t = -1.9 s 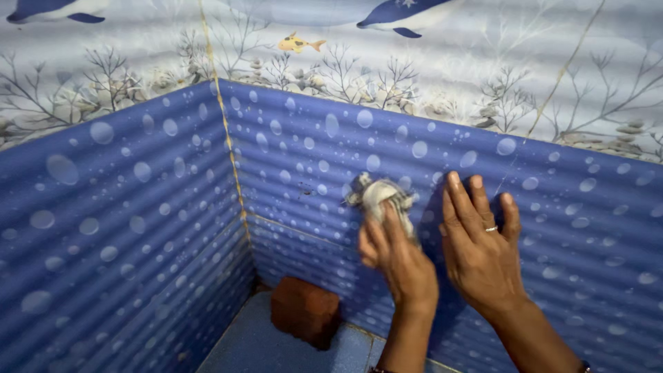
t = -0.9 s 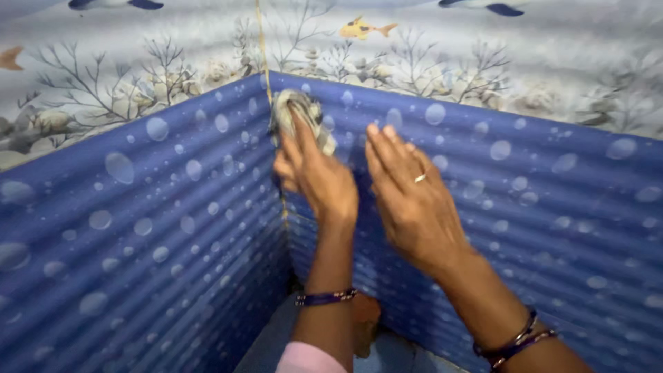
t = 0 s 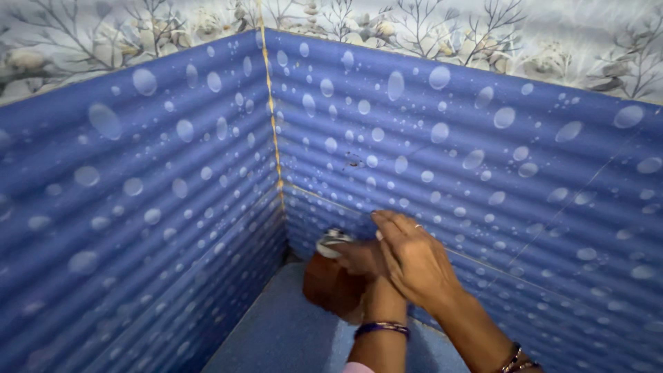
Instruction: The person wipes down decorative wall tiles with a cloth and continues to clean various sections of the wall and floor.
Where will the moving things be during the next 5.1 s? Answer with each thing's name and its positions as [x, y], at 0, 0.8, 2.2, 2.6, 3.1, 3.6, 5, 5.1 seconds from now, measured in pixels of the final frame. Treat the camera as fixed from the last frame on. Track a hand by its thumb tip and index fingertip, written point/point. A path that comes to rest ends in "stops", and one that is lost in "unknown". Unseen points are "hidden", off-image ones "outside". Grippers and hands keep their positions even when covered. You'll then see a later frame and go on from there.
striped cleaning cloth: [335, 243] [337, 234] [357, 248] [369, 254] [369, 276] [368, 237] hidden hidden
left hand: [353, 235]/[329, 240] [347, 216]/[317, 221] [385, 253]/[344, 242] [369, 261]/[372, 251] [391, 281]/[381, 276] [405, 261]/[363, 236] unknown
right hand: [382, 237]/[375, 215] [374, 214]/[385, 229] [401, 245]/[425, 264] [409, 247]/[425, 263] [404, 256]/[425, 269] [416, 241]/[426, 255] unknown

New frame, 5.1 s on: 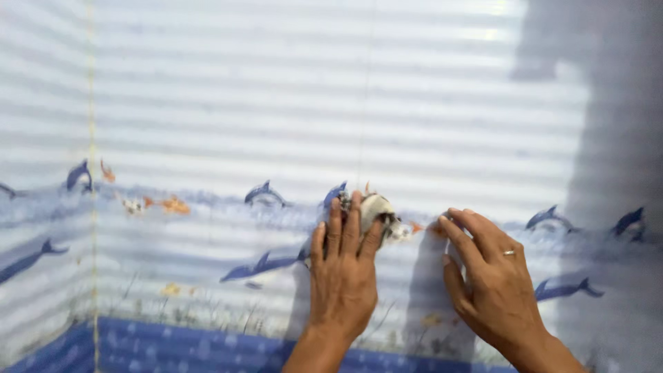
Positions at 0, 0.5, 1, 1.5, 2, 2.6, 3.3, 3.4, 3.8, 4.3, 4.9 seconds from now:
striped cleaning cloth: [367, 214] [464, 158] [400, 164] [483, 207] [534, 205] [407, 244] [416, 278] [508, 286] [394, 320] [520, 332] [418, 363]
left hand: [358, 261]/[377, 216] [490, 197]/[489, 148] [403, 192]/[414, 153] [473, 232]/[493, 207] [519, 237]/[550, 210] [421, 281]/[419, 249] [431, 307]/[426, 278] [508, 327]/[517, 294] [396, 351]/[397, 321] outside/[539, 349] outside
right hand: [449, 264]/[445, 221] [516, 248]/[533, 201] [565, 275]/[581, 226] [557, 277]/[573, 229] [551, 281]/[577, 230] [558, 288]/[579, 236] [568, 298]/[561, 253] [579, 294]/[561, 253] [555, 312]/[550, 268] [561, 311]/[553, 268] [517, 351]/[508, 303]

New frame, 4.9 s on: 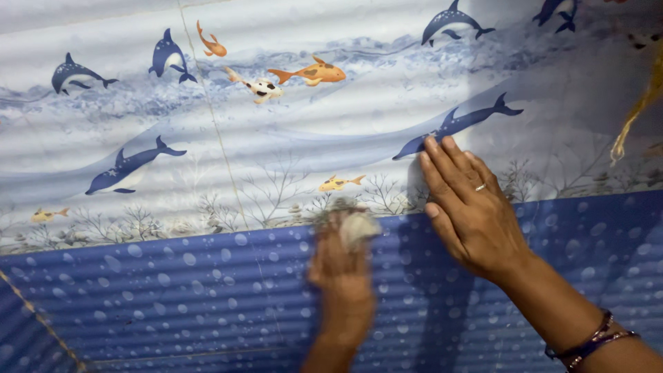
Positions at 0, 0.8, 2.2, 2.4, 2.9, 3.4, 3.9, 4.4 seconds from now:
striped cleaning cloth: [349, 225] [325, 249] [312, 225] [437, 191] [497, 107] [393, 262] [350, 279] [412, 285]
left hand: [361, 257]/[361, 233] [330, 287]/[335, 256] [314, 265]/[322, 224] [424, 234]/[439, 202] [471, 135]/[481, 118] [404, 295]/[415, 285] [348, 305]/[363, 300] [410, 313]/[415, 306]
right hand: [430, 202]/[424, 152] [418, 225]/[405, 180] [451, 222]/[439, 178] [475, 201]/[468, 153] [520, 176]/[530, 121] [408, 268]/[394, 239] [376, 301]/[360, 275] [416, 317]/[415, 275]

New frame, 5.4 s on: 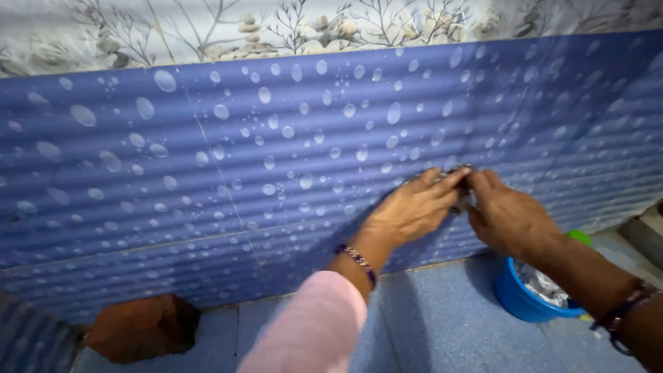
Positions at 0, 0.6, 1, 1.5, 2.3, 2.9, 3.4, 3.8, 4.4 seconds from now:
striped cleaning cloth: [458, 186] [354, 172] [455, 130] [432, 186] [443, 178] [370, 229] [315, 177] [294, 219] [250, 235]
left hand: [435, 212]/[444, 197] [331, 198]/[352, 188] [428, 159]/[446, 139] [405, 200]/[420, 186] [415, 200]/[432, 184] [341, 248]/[348, 239] [292, 206]/[312, 191] [257, 233]/[291, 224] [229, 261]/[249, 244]
right hand: [471, 212]/[468, 180] [369, 196]/[366, 162] [462, 161]/[467, 122] [441, 201]/[437, 174] [446, 204]/[445, 175] [368, 242]/[372, 229] [325, 203]/[320, 181] [302, 233]/[304, 215] [274, 246]/[261, 239]

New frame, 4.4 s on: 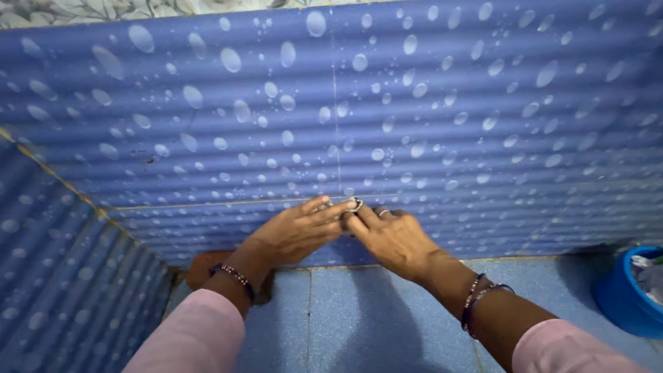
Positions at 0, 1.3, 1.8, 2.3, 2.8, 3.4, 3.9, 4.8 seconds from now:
striped cleaning cloth: [349, 212] [602, 237] [455, 250] [461, 238] [559, 261] [406, 276] [455, 255] outside
left hand: [326, 234]/[347, 222] [575, 257]/[593, 229] [439, 257]/[439, 261] [428, 238]/[463, 234] [503, 278]/[517, 268] [395, 281]/[393, 284] [447, 248]/[464, 240] outside
right hand: [374, 227]/[359, 218] [626, 249]/[618, 232] [470, 269]/[457, 256] [481, 240]/[467, 238] [575, 282]/[560, 268] [442, 307]/[426, 280] [538, 279]/[495, 248] outside

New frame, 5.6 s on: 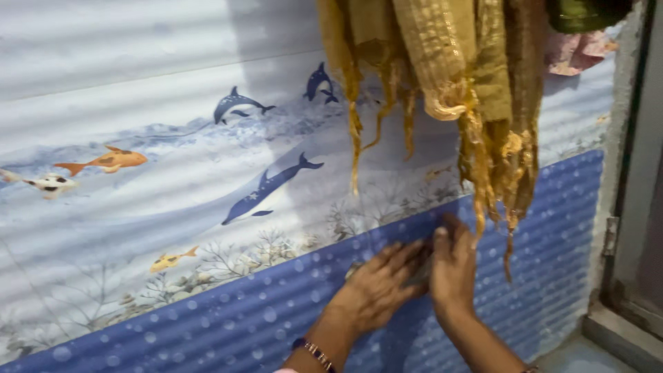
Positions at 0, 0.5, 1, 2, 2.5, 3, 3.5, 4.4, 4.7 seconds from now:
striped cleaning cloth: [412, 269] [396, 156] [400, 221] [370, 288] [284, 311] [181, 361] [198, 363] [248, 264] [334, 218]
left hand: [397, 294]/[420, 274] [365, 197]/[387, 164] [364, 252]/[382, 223] [359, 263]/[357, 251] [259, 284]/[265, 278] [146, 324]/[149, 309] [138, 334]/[140, 324] [241, 327]/[226, 260] [303, 266]/[320, 206]
right hand: [441, 232]/[446, 216] [434, 243]/[439, 224] [434, 252]/[461, 227] [397, 243]/[403, 232] [299, 269]/[325, 238] [206, 321]/[225, 285] [227, 320]/[233, 296] [271, 233]/[286, 222] [369, 202]/[371, 187]

